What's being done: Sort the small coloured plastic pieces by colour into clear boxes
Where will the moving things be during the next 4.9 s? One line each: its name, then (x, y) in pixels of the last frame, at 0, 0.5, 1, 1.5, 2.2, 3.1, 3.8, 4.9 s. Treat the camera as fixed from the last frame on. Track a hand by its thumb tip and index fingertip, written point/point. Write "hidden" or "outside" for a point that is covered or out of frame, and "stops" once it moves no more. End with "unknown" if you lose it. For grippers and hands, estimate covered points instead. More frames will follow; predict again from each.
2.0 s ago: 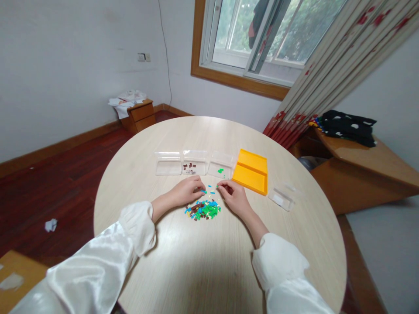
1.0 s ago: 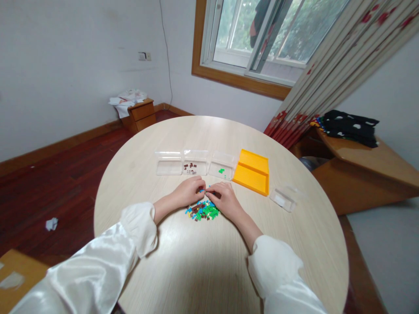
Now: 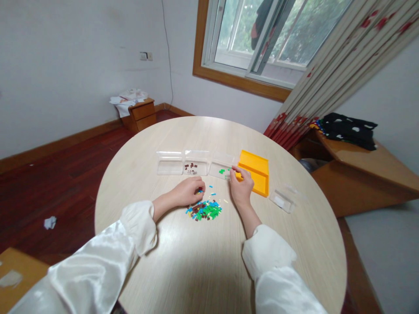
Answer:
small green plastic piece: hidden hidden hidden hidden hidden (214, 209) (212, 189) (212, 187)
left hand: (200, 194)/(203, 195) (204, 198)/(206, 202) (206, 200)/(206, 202) (202, 198)/(205, 200) (201, 199)/(203, 201) (204, 202)/(210, 204) (209, 191)/(207, 191) (210, 190)/(209, 191)
right hand: (232, 171)/(231, 169) (231, 171)/(228, 170) (224, 179)/(221, 180) (213, 208)/(208, 208) (214, 201)/(212, 202) (214, 213)/(210, 215) (212, 192)/(211, 191) (212, 189)/(213, 187)

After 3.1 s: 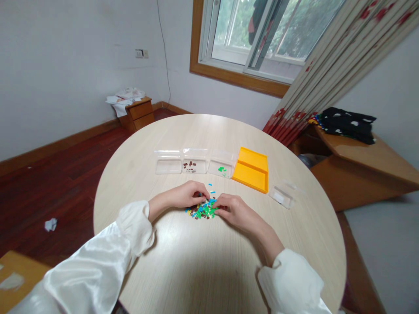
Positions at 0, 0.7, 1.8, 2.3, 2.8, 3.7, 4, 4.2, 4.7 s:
small green plastic piece: (213, 208) (211, 187) (211, 186) (228, 166) stops
left hand: (204, 200)/(209, 203) (208, 189)/(207, 189) (209, 188)/(208, 189) (206, 183)/(206, 185) (206, 194)/(204, 196) (204, 198)/(205, 201) (203, 199)/(205, 202) (203, 200)/(205, 202) (204, 192)/(205, 194)
right hand: (214, 211)/(210, 213) (211, 190)/(210, 189) (211, 188)/(212, 185) (230, 168)/(228, 165) (221, 178)/(218, 180) (218, 204)/(210, 204) stops

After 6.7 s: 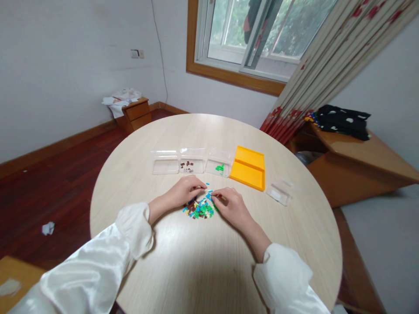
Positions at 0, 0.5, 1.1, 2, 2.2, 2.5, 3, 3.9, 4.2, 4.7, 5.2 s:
small green plastic piece: (212, 194) (208, 192) (222, 178) (223, 165) (223, 166) (223, 167) hidden hidden hidden hidden hidden
small green plastic piece: hidden hidden hidden hidden (206, 208) (206, 207) (203, 185) (200, 176) (201, 175) (204, 175) (221, 166)
left hand: (203, 190)/(206, 191) (205, 191)/(212, 185) (207, 191)/(210, 190) (208, 209)/(209, 208) (207, 210)/(209, 210) (206, 209)/(210, 212) (205, 187)/(204, 187) (200, 179)/(201, 177) (197, 174)/(201, 171) (194, 173)/(202, 171) (190, 168)/(190, 167)
right hand: (213, 198)/(210, 197) (211, 195)/(205, 193) (223, 180)/(220, 180) (226, 166)/(223, 162) (226, 166)/(222, 164) (226, 166)/(222, 165) (220, 171)/(216, 170) (200, 178)/(198, 176) (203, 177)/(200, 176) (206, 176)/(203, 177) (221, 167)/(218, 163)

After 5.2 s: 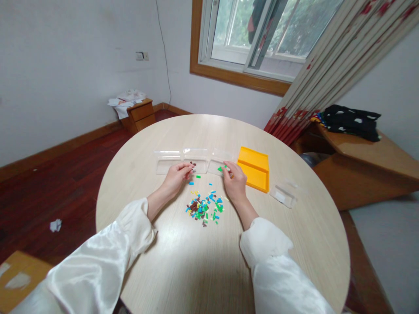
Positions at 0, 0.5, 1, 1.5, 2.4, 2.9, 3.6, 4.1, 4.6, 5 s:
small green plastic piece: (198, 176) (197, 177) (204, 183) (222, 167) (221, 168) hidden hidden hidden hidden hidden
small green plastic piece: hidden hidden hidden (221, 208) (221, 208) (223, 206) stops
left hand: (193, 168)/(193, 168) (197, 169)/(196, 172) (206, 207)/(209, 207) (204, 211)/(208, 214) (206, 197)/(210, 200) (204, 197)/(209, 200) (205, 197)/(208, 199) (205, 197)/(208, 199) (208, 197)/(207, 199) (207, 191)/(201, 199)
right hand: (224, 168)/(221, 164) (199, 186)/(194, 182) (204, 183)/(202, 185) (224, 169)/(219, 163) (218, 212)/(216, 208) (221, 206)/(217, 207) (220, 204)/(217, 205) (224, 199)/(216, 198) (225, 202)/(221, 204) (224, 205)/(225, 210)

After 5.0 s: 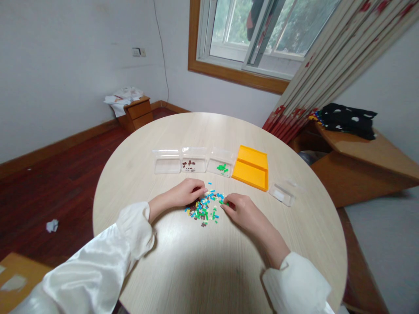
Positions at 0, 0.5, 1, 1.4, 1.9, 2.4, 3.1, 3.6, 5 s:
small green plastic piece: (222, 202) (226, 178) (228, 167) (227, 170) hidden hidden hidden hidden hidden
left hand: (207, 190)/(200, 198) (208, 188)/(196, 196) (203, 185)/(204, 186) (204, 183)/(205, 175) (205, 183)/(208, 175) (204, 184)/(207, 186) (194, 203)/(200, 206) (195, 204)/(201, 204) (199, 192)/(201, 195)
right hand: (224, 204)/(224, 209) (228, 182)/(227, 183) (232, 168)/(227, 164) (204, 186)/(199, 182) (208, 182)/(205, 183) (229, 168)/(227, 162) (218, 201)/(214, 199) (218, 197)/(215, 198) (209, 206)/(206, 210)

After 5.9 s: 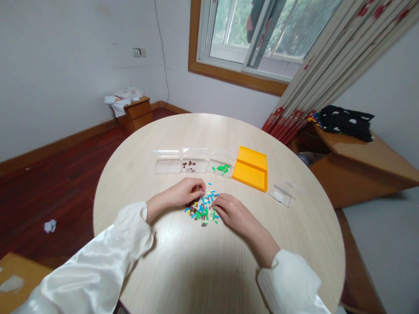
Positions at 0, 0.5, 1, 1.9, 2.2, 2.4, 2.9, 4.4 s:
small green plastic piece: hidden hidden (215, 193) (209, 194) (209, 196) (209, 195) (223, 173) (224, 169)
left hand: (203, 193)/(203, 196) (205, 194)/(205, 198) (203, 190)/(206, 190) (209, 191)/(211, 192) (209, 191)/(211, 194) (210, 191)/(211, 194) (203, 179)/(204, 185) (204, 209)/(208, 210)
right hand: (214, 206)/(210, 210) (213, 204)/(211, 208) (214, 191)/(215, 193) (210, 194)/(208, 189) (209, 196)/(207, 188) (210, 195)/(208, 188) (223, 173)/(224, 171) (221, 205)/(215, 206)

